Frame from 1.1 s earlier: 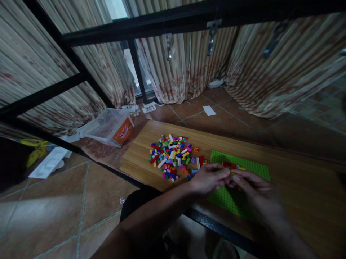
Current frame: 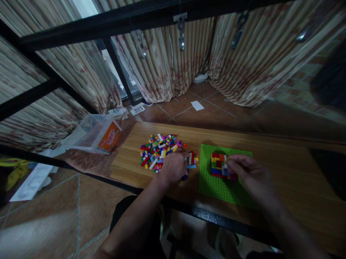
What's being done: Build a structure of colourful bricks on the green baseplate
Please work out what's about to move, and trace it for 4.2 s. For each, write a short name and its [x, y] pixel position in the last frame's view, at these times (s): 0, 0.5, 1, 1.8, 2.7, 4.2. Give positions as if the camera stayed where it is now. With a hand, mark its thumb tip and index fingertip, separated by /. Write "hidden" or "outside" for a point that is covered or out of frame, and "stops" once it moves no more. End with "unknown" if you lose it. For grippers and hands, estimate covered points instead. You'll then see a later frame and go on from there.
left hand: [185, 161]/[190, 159] [168, 155]/[174, 149] [190, 167]/[186, 168] [198, 164]/[195, 166] [218, 170]/[217, 163] [216, 172]/[218, 166]
right hand: [227, 162]/[227, 159] [196, 174]/[193, 172] [199, 173]/[194, 173] [209, 166]/[204, 164] [231, 158]/[230, 157] [226, 158]/[225, 157]

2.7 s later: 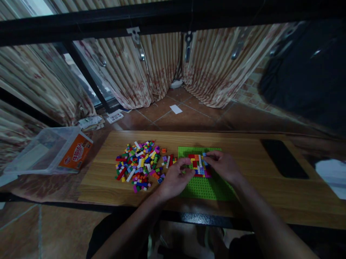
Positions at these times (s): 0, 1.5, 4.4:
left hand: [194, 171]/[193, 164] [193, 174]/[195, 167] [124, 162]/[121, 160]

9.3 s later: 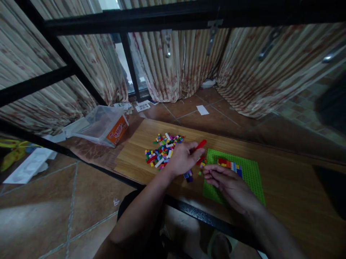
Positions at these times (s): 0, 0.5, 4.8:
long red brick: [201, 145] [181, 136] [268, 232]
left hand: [204, 150]/[199, 159] [186, 137]/[183, 147] unknown
right hand: [209, 171]/[206, 168] [189, 160]/[184, 158] [267, 249]/[265, 217]

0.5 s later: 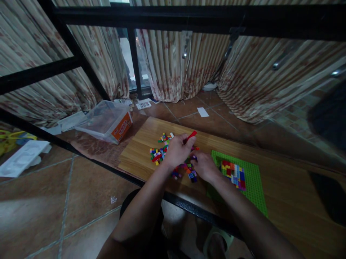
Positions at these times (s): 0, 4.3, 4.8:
long red brick: [190, 136] [268, 232] [277, 236]
right hand: [193, 161]/[188, 158] [268, 247]/[264, 218] [277, 250]/[269, 222]

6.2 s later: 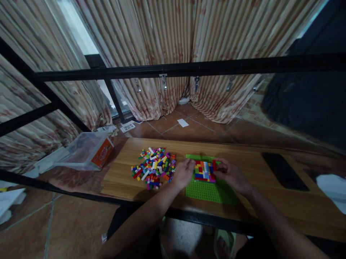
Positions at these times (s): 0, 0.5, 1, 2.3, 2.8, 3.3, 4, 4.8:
long red brick: [214, 165] [215, 166] [214, 167] [196, 176] [182, 184] hidden hidden hidden
left hand: [193, 162]/[196, 167] [180, 155]/[184, 159] [176, 155]/[186, 158] [180, 165]/[184, 169] [150, 163]/[155, 163] unknown
right hand: [214, 173]/[212, 162] [214, 174]/[213, 163] [213, 174]/[211, 163] [198, 183]/[193, 171] [184, 192]/[180, 179] [179, 184]/[174, 171] [165, 167]/[166, 164] [213, 169]/[218, 166]

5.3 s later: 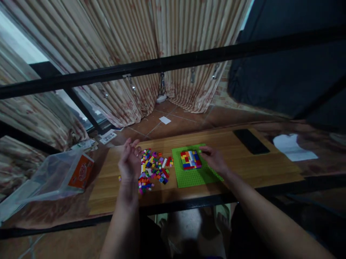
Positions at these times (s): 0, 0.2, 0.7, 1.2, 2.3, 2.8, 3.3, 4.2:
left hand: [130, 146]/[134, 140] [166, 152]/[164, 145] [192, 164]/[188, 150] [199, 163]/[193, 152] [199, 163]/[192, 153] [175, 151]/[174, 143] [147, 151]/[150, 148] [142, 152]/[145, 149]
right hand: [200, 153]/[198, 149] [199, 154]/[193, 147] [198, 153]/[189, 148] [196, 153]/[189, 146] [194, 152]/[192, 148] [200, 146]/[198, 144] [176, 165]/[171, 163] [164, 169]/[160, 163]

